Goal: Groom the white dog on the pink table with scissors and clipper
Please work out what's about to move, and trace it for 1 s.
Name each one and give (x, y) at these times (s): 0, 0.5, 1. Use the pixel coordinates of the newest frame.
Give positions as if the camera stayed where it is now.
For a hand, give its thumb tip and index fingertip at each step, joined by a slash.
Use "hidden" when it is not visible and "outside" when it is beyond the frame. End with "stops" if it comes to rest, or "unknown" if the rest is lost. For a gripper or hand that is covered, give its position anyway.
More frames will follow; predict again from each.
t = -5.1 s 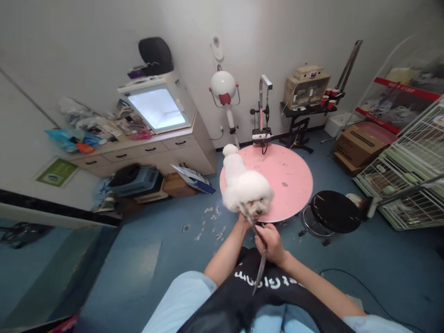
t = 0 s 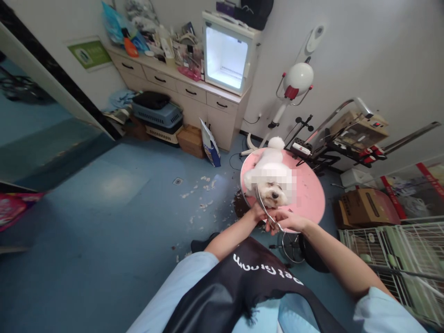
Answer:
steel grooming scissors: (267, 213) (265, 222) (267, 238)
right hand: (274, 233)/(262, 224) (276, 241)/(270, 234) (277, 249)/(273, 246)

